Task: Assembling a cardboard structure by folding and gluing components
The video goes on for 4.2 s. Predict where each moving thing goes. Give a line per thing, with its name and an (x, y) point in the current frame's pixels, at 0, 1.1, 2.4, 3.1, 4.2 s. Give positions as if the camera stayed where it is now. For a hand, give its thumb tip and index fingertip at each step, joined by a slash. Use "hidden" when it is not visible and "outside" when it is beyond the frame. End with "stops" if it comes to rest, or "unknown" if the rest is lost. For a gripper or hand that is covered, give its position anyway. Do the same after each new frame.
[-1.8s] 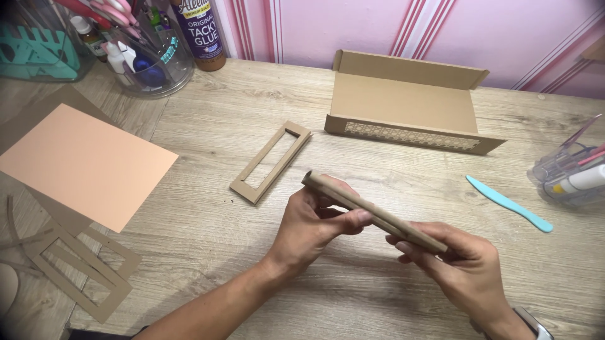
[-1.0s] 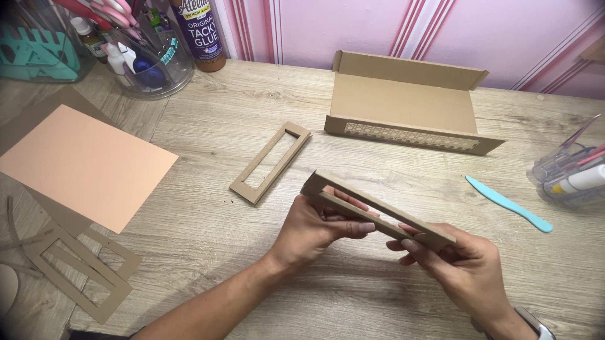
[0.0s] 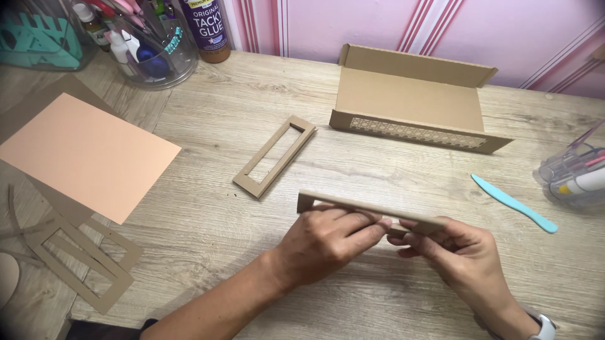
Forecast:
folded multi-panel cardboard window frame: (372, 213) (375, 226) (405, 202) (378, 233) (372, 231)
left hand: (374, 226)/(384, 224) (386, 243)/(396, 247) (365, 200)/(371, 200) (370, 229)/(373, 209) (374, 224)/(380, 217)
right hand: (412, 240)/(402, 224) (440, 258)/(420, 242) (436, 231)/(435, 216) (428, 232)/(421, 203) (416, 228)/(414, 188)

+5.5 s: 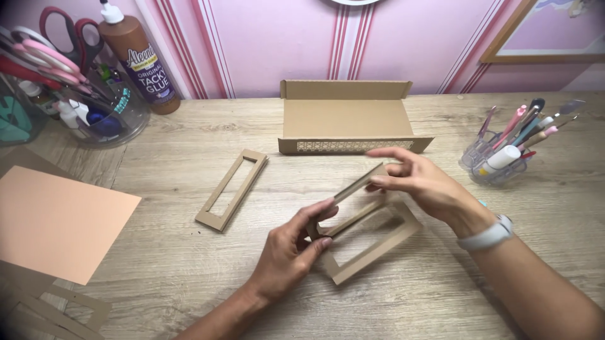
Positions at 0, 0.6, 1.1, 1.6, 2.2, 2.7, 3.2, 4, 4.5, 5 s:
folded multi-panel cardboard window frame: (361, 225) (346, 215) (334, 197) (337, 192) (340, 195) stops
small white glue bottle with yellow tip: (499, 161) (499, 161) (410, 206) (349, 230) (345, 237) (349, 231) (363, 217) (368, 214) (387, 193) (391, 188)
left hand: (330, 245)/(332, 200) (324, 242)/(316, 192) (314, 229)/(301, 184) (316, 231)/(301, 187) (316, 233)/(303, 188) (318, 232)/(301, 188) (320, 233)/(304, 189) (321, 234)/(306, 190) stops
right hand: (374, 182)/(365, 155) (491, 148)/(546, 136) (408, 220)/(417, 193) (347, 239)/(353, 224) (343, 246)/(349, 231) (345, 241)/(353, 227) (357, 226)/(366, 212) (364, 222)/(373, 209) (384, 204)/(392, 187) (384, 195)/(397, 185)

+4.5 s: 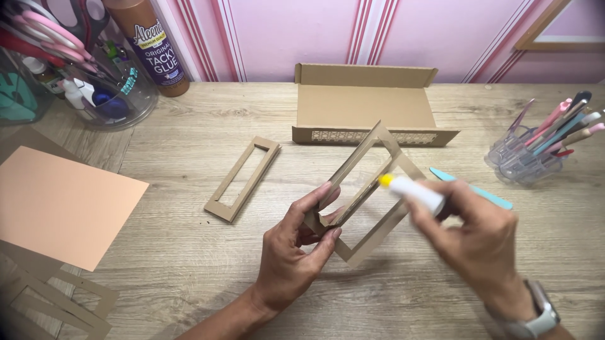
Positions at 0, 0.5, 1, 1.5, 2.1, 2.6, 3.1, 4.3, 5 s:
small white glue bottle with yellow tip: (413, 193) (418, 187) (421, 185) (439, 171) (415, 164) (414, 166) (392, 186) (369, 216) (380, 207)
right hand: (410, 204)/(419, 186) (411, 194)/(425, 185) (417, 190)/(430, 183) (433, 175)/(449, 166) (410, 168)/(424, 158) (408, 170)/(424, 160) (388, 197)/(399, 179) (365, 225)/(373, 210) (375, 213)/(387, 206)

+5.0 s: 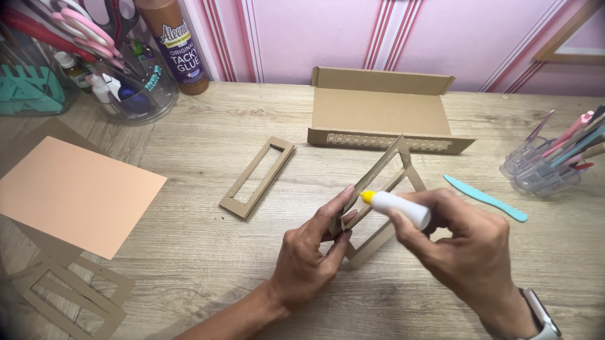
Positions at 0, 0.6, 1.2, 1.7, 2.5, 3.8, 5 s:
folded multi-panel cardboard window frame: (380, 196) (381, 199) (383, 199) (375, 210) (380, 202) (388, 232) (385, 267)
small white glue bottle with yellow tip: (397, 208) (422, 181) (433, 170) (604, 143) (547, 171) stops
left hand: (350, 235)/(348, 190) (350, 235)/(351, 194) (351, 235)/(352, 192) (349, 234)/(340, 178) (345, 227)/(336, 178) (324, 202)/(349, 207) (363, 265)/(365, 257)
right hand: (391, 214)/(404, 208) (417, 183)/(427, 181) (428, 175)/(444, 164) (581, 145)/outside (457, 196)/(471, 165) (433, 201)/(423, 201) (418, 207)/(392, 200)

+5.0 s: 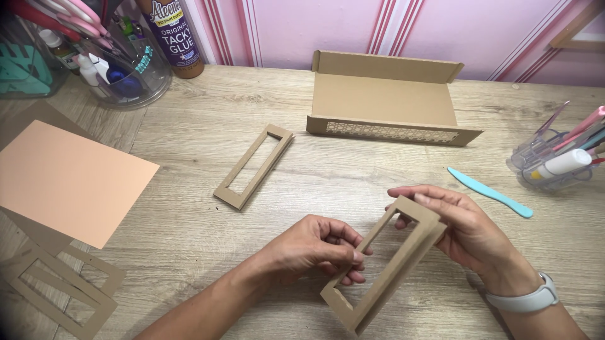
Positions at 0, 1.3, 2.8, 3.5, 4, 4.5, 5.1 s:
folded multi-panel cardboard window frame: (383, 262) (352, 252) (348, 248) stops
left hand: (360, 260)/(363, 251) (343, 239)/(343, 232) (322, 234)/(324, 237) (319, 235)/(331, 233) (311, 234)/(329, 231) (328, 236)/(336, 228) (330, 258)/(319, 250)
right hand: (419, 201)/(393, 193) (375, 238)/(376, 236) (363, 241)/(343, 231) (386, 238)/(366, 232) (384, 237)/(367, 232) (364, 269)/(354, 253) (367, 264)/(353, 255)

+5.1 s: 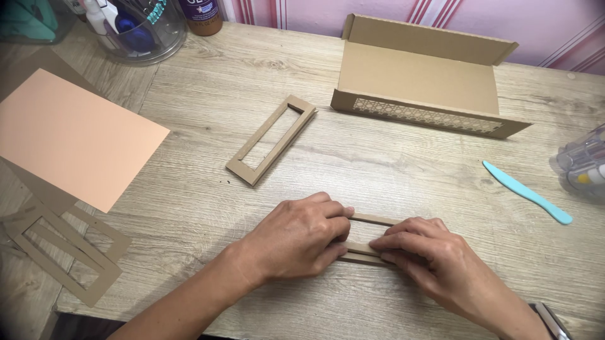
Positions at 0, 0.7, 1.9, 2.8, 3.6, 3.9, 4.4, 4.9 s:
folded multi-panel cardboard window frame: (365, 238) (365, 238) (366, 243) (371, 241) (373, 244) (381, 244) (377, 240) (383, 245)
left hand: (346, 248)/(335, 238) (346, 247)/(337, 240) (345, 253)/(343, 249) (346, 247)/(344, 242) (365, 228)/(362, 226) (373, 231)/(359, 228) (359, 224)/(361, 220) (366, 230)/(376, 221)
right hand: (386, 259)/(372, 247) (382, 261)/(372, 253) (396, 269)/(382, 249) (414, 277)/(385, 253) (412, 280)/(398, 253) (425, 257)/(403, 233) (400, 223)/(400, 216) (407, 223)/(396, 227)

